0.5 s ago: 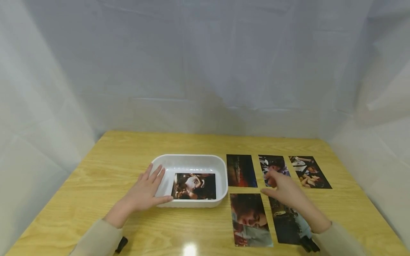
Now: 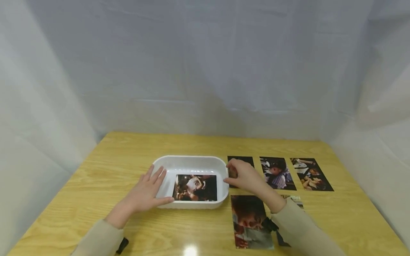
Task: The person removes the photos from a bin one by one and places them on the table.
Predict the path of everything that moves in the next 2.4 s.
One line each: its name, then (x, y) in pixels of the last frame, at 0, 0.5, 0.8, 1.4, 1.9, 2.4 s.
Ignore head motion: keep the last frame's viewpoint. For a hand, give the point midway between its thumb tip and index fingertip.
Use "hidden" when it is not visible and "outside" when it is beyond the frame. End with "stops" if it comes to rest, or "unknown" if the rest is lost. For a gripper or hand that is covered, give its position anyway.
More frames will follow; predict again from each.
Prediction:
right hand: (219, 173) (199, 176) (191, 182) stops

